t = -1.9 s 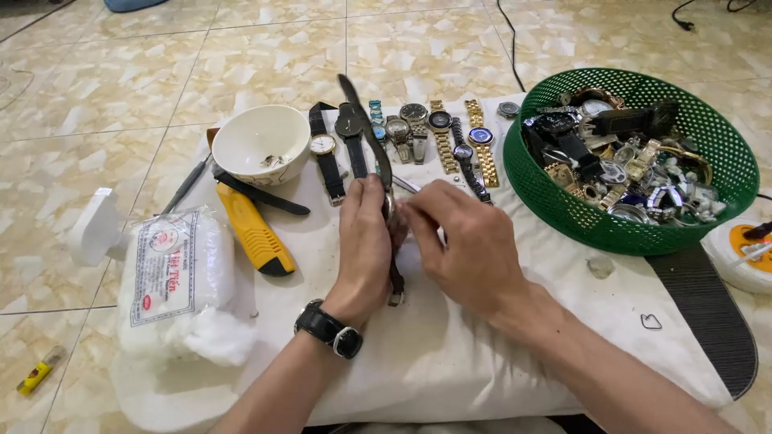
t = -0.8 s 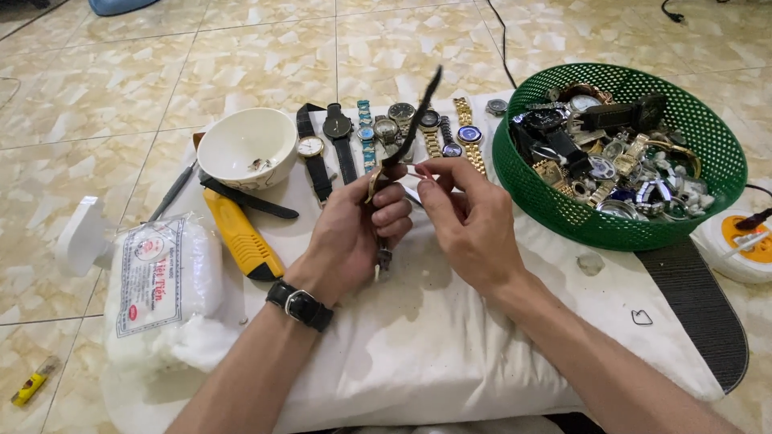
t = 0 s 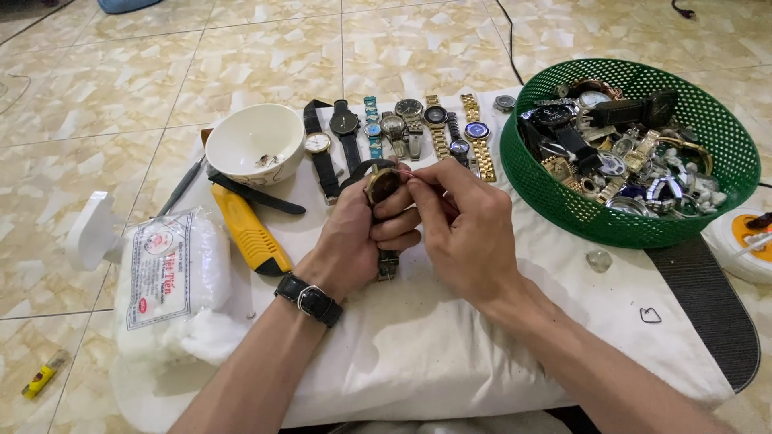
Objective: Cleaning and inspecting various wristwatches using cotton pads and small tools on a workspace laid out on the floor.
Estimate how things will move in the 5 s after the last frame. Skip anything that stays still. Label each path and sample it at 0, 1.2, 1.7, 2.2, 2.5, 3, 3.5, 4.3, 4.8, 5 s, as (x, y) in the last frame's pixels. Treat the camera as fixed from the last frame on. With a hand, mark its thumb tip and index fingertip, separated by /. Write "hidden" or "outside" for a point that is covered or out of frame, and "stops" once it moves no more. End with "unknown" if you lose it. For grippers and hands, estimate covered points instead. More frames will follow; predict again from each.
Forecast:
gold-cased watch with black leather strap: (385, 186) (400, 179) (397, 175) (402, 182) (404, 184) (404, 186) (405, 184) (393, 174) stops
pink tweezers: (409, 174) (424, 170) (419, 175) (419, 176) (418, 178) (415, 182) (414, 181) (408, 165) stops
left hand: (394, 168)/(395, 183) (422, 191)/(423, 186) (418, 181)/(426, 172) (423, 188)/(428, 181) (423, 191)/(428, 185) (428, 193)/(432, 190) (430, 188)/(433, 196) (412, 175)/(426, 171) (409, 174)/(420, 178) (406, 172)/(414, 167)
right hand: (413, 179)/(411, 183) (440, 174)/(432, 177) (430, 176)/(427, 181) (429, 181)/(421, 192) (428, 181)/(422, 196) (430, 184)/(420, 194) (428, 183)/(416, 190) (416, 171)/(411, 174) (411, 167)/(411, 174) (410, 167)/(408, 172)

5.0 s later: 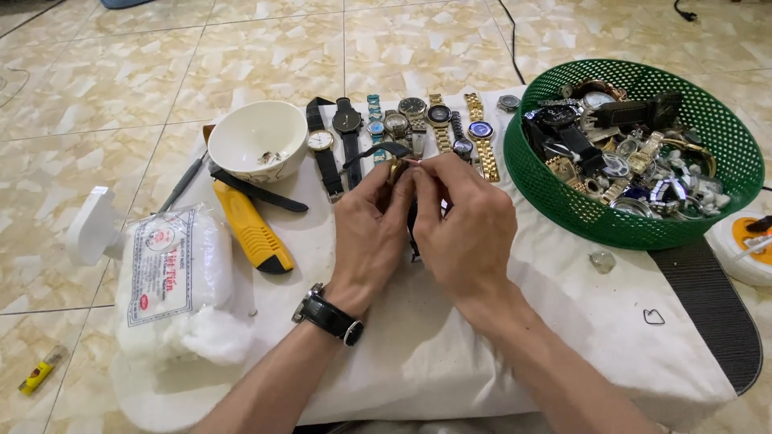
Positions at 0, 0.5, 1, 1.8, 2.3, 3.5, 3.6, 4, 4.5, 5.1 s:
gold-cased watch with black leather strap: (398, 170) (389, 166) (390, 165) (392, 164) (395, 173) (396, 175) (398, 176) (401, 187) (400, 180) (339, 152)
left hand: (413, 171)/(421, 167) (403, 166)/(414, 167) (402, 167)/(414, 177) (399, 167)/(411, 174) (406, 179)/(417, 188) (414, 177)/(425, 191) (415, 180)/(427, 193) (420, 188)/(428, 208) (416, 182)/(426, 197) (345, 148)/(365, 155)
right hand: (418, 166)/(415, 172) (415, 169)/(407, 166) (413, 154)/(405, 172) (416, 154)/(406, 173) (416, 163)/(407, 186) (421, 163)/(420, 190) (424, 162)/(424, 190) (428, 174)/(430, 193) (424, 164)/(427, 194) (439, 141)/(437, 152)

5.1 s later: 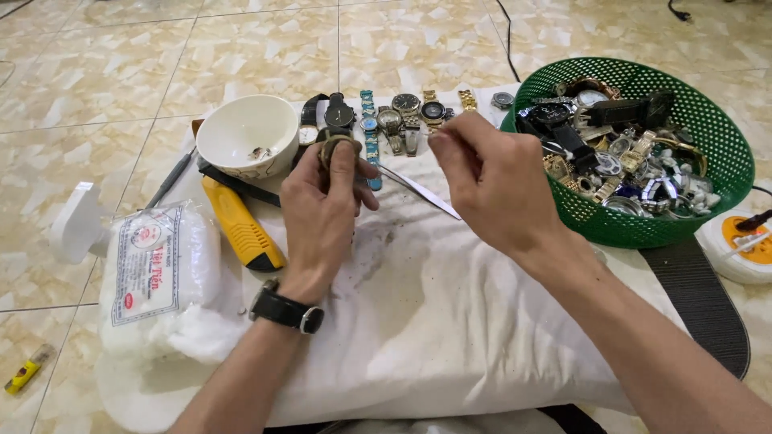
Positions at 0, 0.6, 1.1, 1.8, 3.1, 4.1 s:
gold-cased watch with black leather strap: (338, 149) (341, 150) (368, 157) stops
silver metal tweezers: (420, 192) (404, 178) (415, 168) (398, 159) (395, 156) (391, 157)
left hand: (344, 145)/(364, 152) (344, 153)/(345, 144) (381, 164)/(381, 148) (386, 165)/(388, 153) (380, 166)/(381, 150) (383, 162)/(387, 153)
right hand: (438, 138)/(437, 150) (410, 179)/(416, 177) (415, 180)/(416, 181) (404, 165)/(387, 167) (404, 167)/(383, 187) (404, 168)/(378, 174)

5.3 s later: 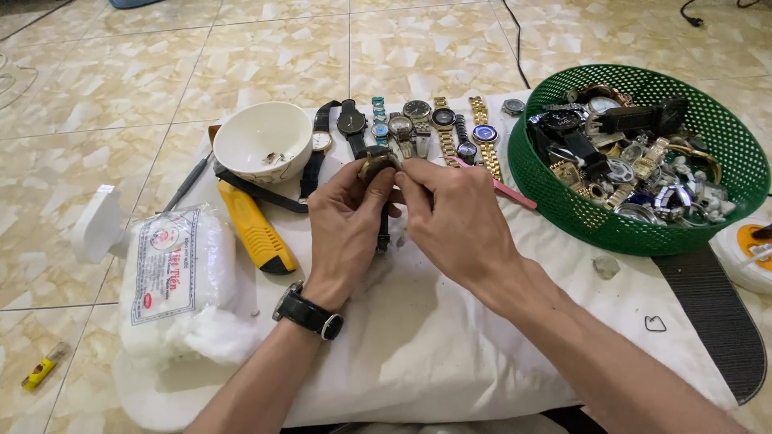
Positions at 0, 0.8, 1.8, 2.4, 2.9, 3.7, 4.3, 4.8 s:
right hand: (411, 167)/(398, 202) (416, 173)/(417, 212) (410, 165)/(395, 198) (410, 169)/(411, 205) (408, 169)/(413, 205) (417, 174)/(412, 205) (413, 175)/(416, 199) (400, 175)/(402, 200)

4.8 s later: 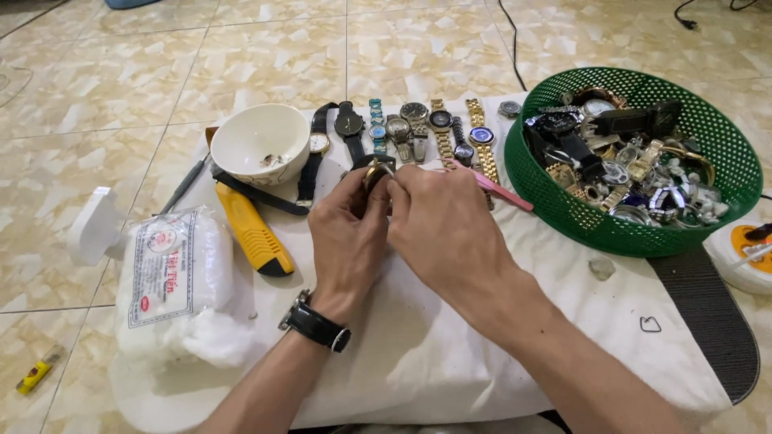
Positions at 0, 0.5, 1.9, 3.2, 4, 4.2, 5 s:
gold-cased watch with black leather strap: (375, 176) (372, 175) (360, 168) (358, 164) (364, 165) stops
left hand: (383, 178)/(389, 172) (382, 177)/(388, 173) (371, 171)/(373, 158) (374, 166)/(374, 149) (372, 171)/(370, 153) (372, 170)/(366, 147) (374, 169)/(376, 158)
right hand: (399, 179)/(400, 204) (391, 178)/(399, 206) (388, 177)/(379, 211) (384, 176)/(382, 208) (388, 168)/(383, 198) (392, 169)/(384, 196) (393, 170)/(394, 202)

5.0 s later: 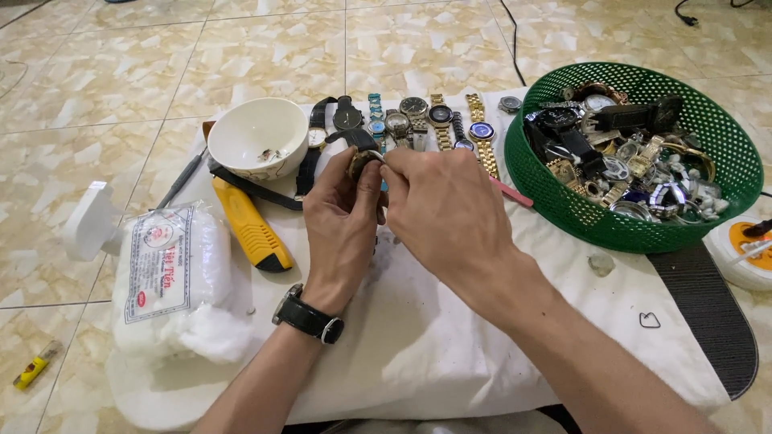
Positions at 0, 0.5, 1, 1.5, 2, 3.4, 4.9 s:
gold-cased watch with black leather strap: (364, 163) (375, 164) (372, 165) (377, 166) (377, 167) (387, 173) (389, 175)
silver metal tweezers: (376, 156) (387, 157) (386, 160) (388, 161) (388, 162) (399, 168) (402, 171)
left hand: (373, 164)/(376, 153) (384, 166)/(389, 153) (380, 165)/(387, 153) (385, 168)/(391, 156) (387, 170)/(391, 156) (402, 183)/(407, 168) (402, 185)/(411, 173)
right hand: (393, 165)/(394, 197) (410, 165)/(414, 194) (406, 166)/(406, 204) (413, 168)/(410, 199) (409, 172)/(413, 204) (420, 182)/(423, 197) (422, 183)/(430, 200)

